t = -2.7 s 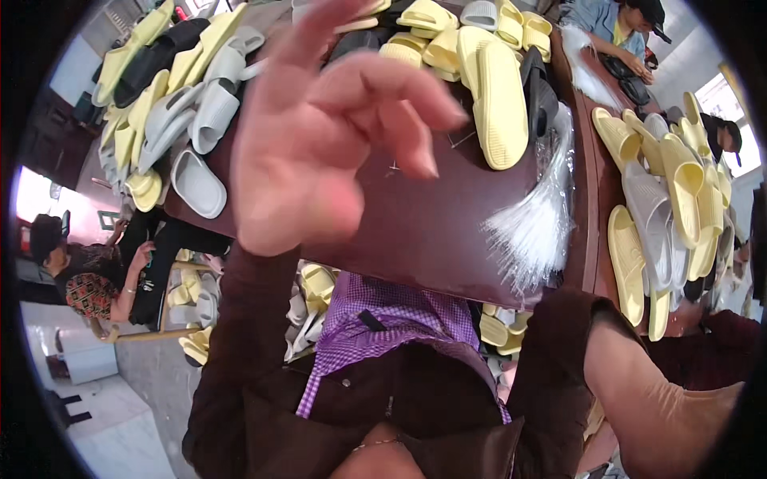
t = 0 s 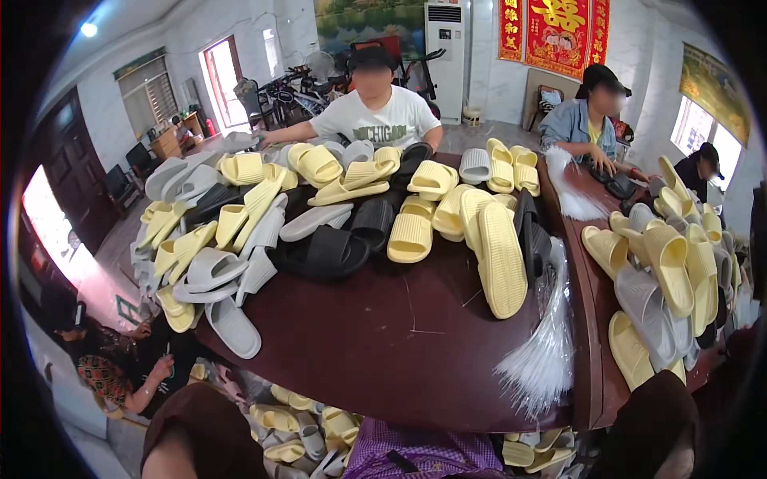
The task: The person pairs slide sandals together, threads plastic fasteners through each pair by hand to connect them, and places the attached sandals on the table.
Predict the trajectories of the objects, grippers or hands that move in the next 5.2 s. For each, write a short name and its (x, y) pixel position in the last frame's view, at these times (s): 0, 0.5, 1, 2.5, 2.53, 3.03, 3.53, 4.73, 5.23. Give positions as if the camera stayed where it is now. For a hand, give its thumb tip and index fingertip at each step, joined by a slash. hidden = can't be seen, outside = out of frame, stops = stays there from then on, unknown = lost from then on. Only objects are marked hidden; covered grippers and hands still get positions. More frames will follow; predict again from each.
black slide sandal: (324, 253) (324, 253) (324, 253) (476, 362) (478, 362) (509, 361) (433, 356) stops
black slide sandal: hidden hidden hidden (301, 246) (303, 245) (359, 315) (384, 352) (369, 357) (369, 357)
left hand: (77, 332)/(65, 258) (114, 354)/(117, 309) (269, 271)/(266, 257) (347, 266)/(339, 257) (345, 265)/(339, 256) (379, 362)/(376, 352) (391, 418)/(392, 408) unknown

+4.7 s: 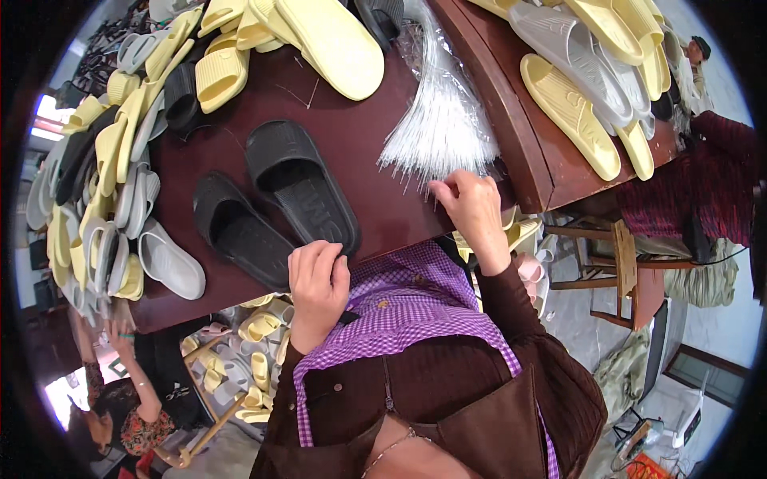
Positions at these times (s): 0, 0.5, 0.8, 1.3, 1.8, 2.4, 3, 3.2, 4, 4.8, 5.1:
thin clear plastic fastener: hidden (420, 213) (432, 253) (369, 236) (288, 223) (272, 233) hidden hidden (289, 156) (285, 193) (259, 167)
right hand: (440, 185)/(452, 186) (438, 242)/(441, 243) (468, 286)/(473, 283) (470, 227)/(474, 227) (333, 178)/(330, 173) (350, 175)/(342, 168) (353, 165)/(345, 162) (337, 148)/(329, 144) (281, 105)/(284, 101) (247, 127)/(248, 119) (221, 153)/(218, 146)

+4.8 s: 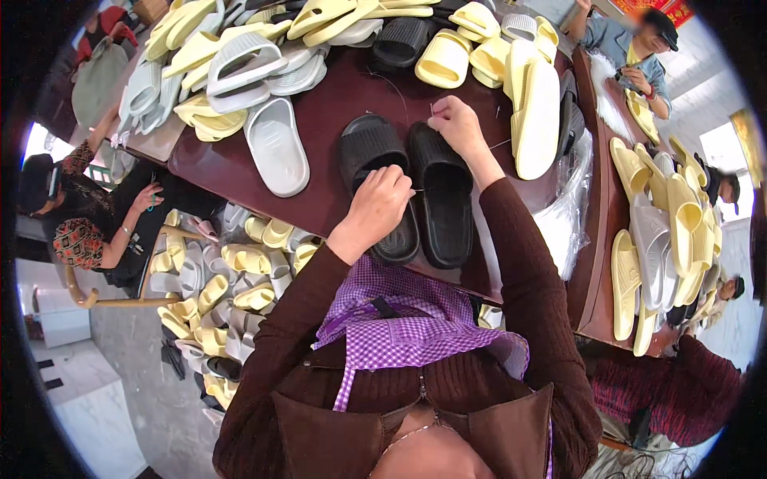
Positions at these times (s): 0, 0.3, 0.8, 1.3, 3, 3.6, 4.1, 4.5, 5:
black slide sandal: (442, 194) (442, 194) (442, 194) (459, 223) (461, 237) (472, 230) (465, 227) (551, 201) (648, 232)
black slide sandal: (378, 186) (378, 186) (385, 191) (410, 215) (416, 222) (411, 212) (405, 211) (487, 222) (608, 237)
thin clear plastic fastener: (422, 189) (422, 155) (422, 98) (459, 136) (464, 158) hidden hidden hidden hidden
left hand: (410, 193)/(405, 190) (407, 193)/(404, 188) (408, 189)/(410, 174) (456, 143)/(459, 140) (463, 154)/(463, 156) (396, 115)/(397, 114) (396, 116)/(401, 117) (386, 113)/(391, 115) (388, 113)/(392, 115)
right hand: (431, 117)/(434, 112) (396, 114)/(396, 107) (419, 104)/(420, 100) (464, 136)/(465, 134) (466, 161)/(468, 157) (428, 233)/(437, 224) (424, 206)/(436, 211) (504, 216)/(521, 214) (617, 231)/(625, 231)

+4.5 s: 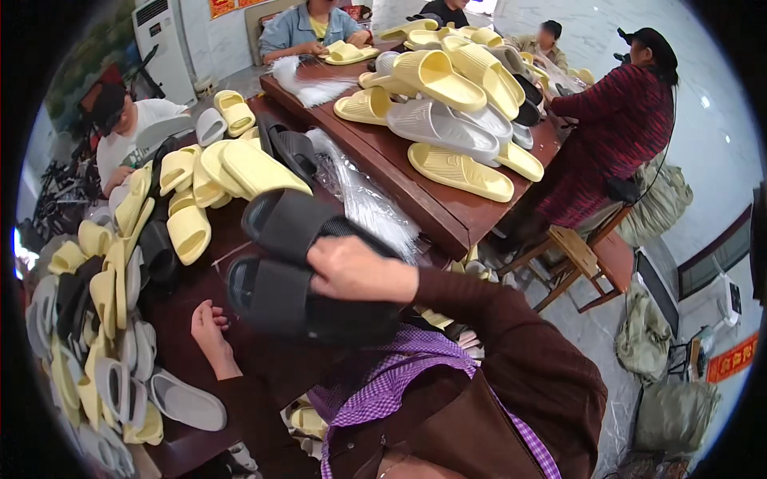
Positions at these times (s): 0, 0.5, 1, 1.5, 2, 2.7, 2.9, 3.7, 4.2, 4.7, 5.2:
black slide sandal: (321, 234) (413, 134) (439, 129) (450, 120) (455, 118) (452, 125) stops
black slide sandal: (309, 302) (381, 193) (404, 181) (418, 162) (420, 171) stops
light gray slide sandal: (111, 386) (111, 386) (111, 386) (111, 386) (111, 386) (111, 386) (111, 386) (120, 376) (165, 398) (271, 344) (314, 346)
light gray slide sandal: (129, 390) (129, 390) (129, 390) (129, 390) (129, 390) (129, 390) (129, 390) (139, 394) (138, 394) (203, 337) (232, 356)
left hand: (204, 303)/(208, 299) (204, 302)/(209, 299) (204, 305)/(209, 302) (202, 307)/(207, 304) (209, 300)/(215, 298) (172, 349)/(161, 348) (134, 415)/(127, 424) (108, 398)/(114, 391) (157, 425)/(148, 413) (288, 371)/(233, 374) (201, 387)/(204, 365)
right hand: (317, 279)/(322, 263) (397, 165)/(401, 158) (422, 150)/(417, 131) (439, 137)/(432, 121) (444, 135)/(443, 116) (372, 228)/(362, 221) (334, 289)/(326, 285) (333, 307)/(326, 305) (334, 308)/(326, 305) (320, 337)/(304, 324) (356, 325)/(339, 313)

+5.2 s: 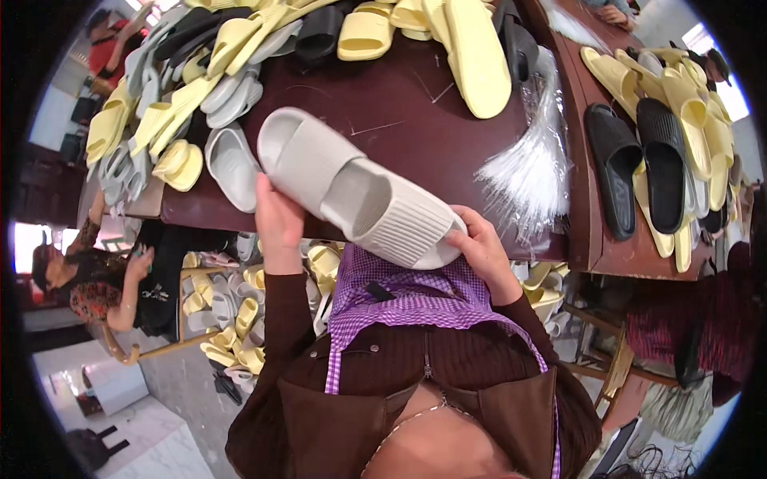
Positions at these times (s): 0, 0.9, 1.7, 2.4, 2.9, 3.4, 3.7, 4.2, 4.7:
light gray slide sandal: (393, 216) (442, 175) (421, 170) stops
light gray slide sandal: (314, 164) (328, 142) (338, 155) stops
thin clear plastic fastener: hidden hidden hidden (503, 149) (504, 143) (501, 180) (542, 224) (551, 263) (475, 238)
left hand: (260, 169)/(280, 154) (284, 82)/(281, 71) (375, 195)/(374, 176) (371, 211)/(371, 196) (374, 215)/(375, 201) (418, 234)/(421, 217) (430, 222)/(434, 202) (459, 215)/(462, 190) (424, 229)/(418, 194)
right hand: (447, 233)/(443, 209) (460, 64)/(466, 47) (522, 145)/(515, 144) (526, 143)/(523, 143) (527, 144)/(524, 143) (518, 172)/(518, 171) (570, 230)/(575, 236) (649, 323)/(647, 319) (539, 222)/(545, 226)

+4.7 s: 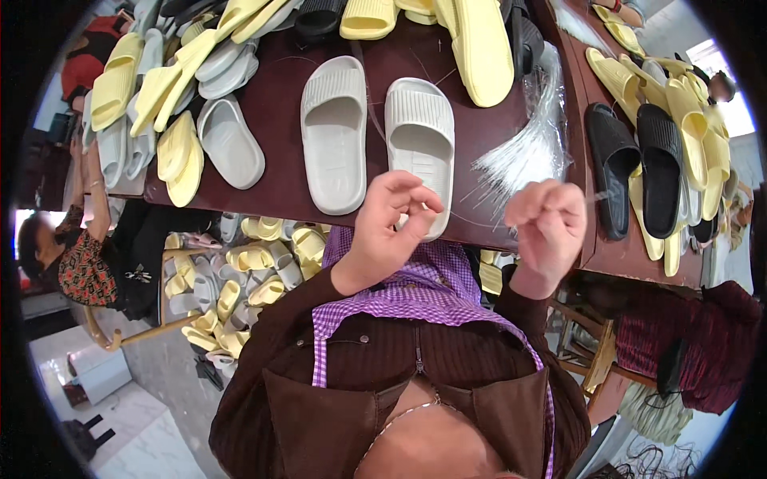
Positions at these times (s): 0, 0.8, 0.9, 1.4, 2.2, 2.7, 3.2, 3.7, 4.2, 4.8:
light gray slide sandal: (419, 153) (419, 153) (419, 153) (419, 153) (419, 153) (419, 153) (419, 153) (419, 153) (410, 153) (414, 188)
light gray slide sandal: (334, 134) (334, 134) (334, 134) (334, 134) (334, 134) (334, 134) (339, 134) (340, 135) (346, 147) (364, 176)
thin clear plastic fastener: (479, 223) (428, 162) (428, 159) (447, 106) (435, 80) (435, 79) (352, 56) (336, 53) (389, 64) (414, 86)
left hand: (425, 211)/(422, 175) (382, 202)/(402, 208) (388, 187)/(408, 192) (407, 143)/(424, 145) (371, 155)/(392, 161) (358, 117)/(359, 131) (363, 110)/(364, 123) (363, 107)/(368, 124) (367, 71)/(373, 71) (404, 82)/(405, 83)
right hand: (545, 211)/(550, 214) (439, 168)/(438, 150) (438, 165)/(437, 147) (459, 100)/(461, 97) (443, 78)/(450, 81) (439, 76)/(445, 79) (358, 54)/(357, 52) (342, 63)/(343, 67) (401, 52)/(396, 57) (425, 88)/(417, 89)

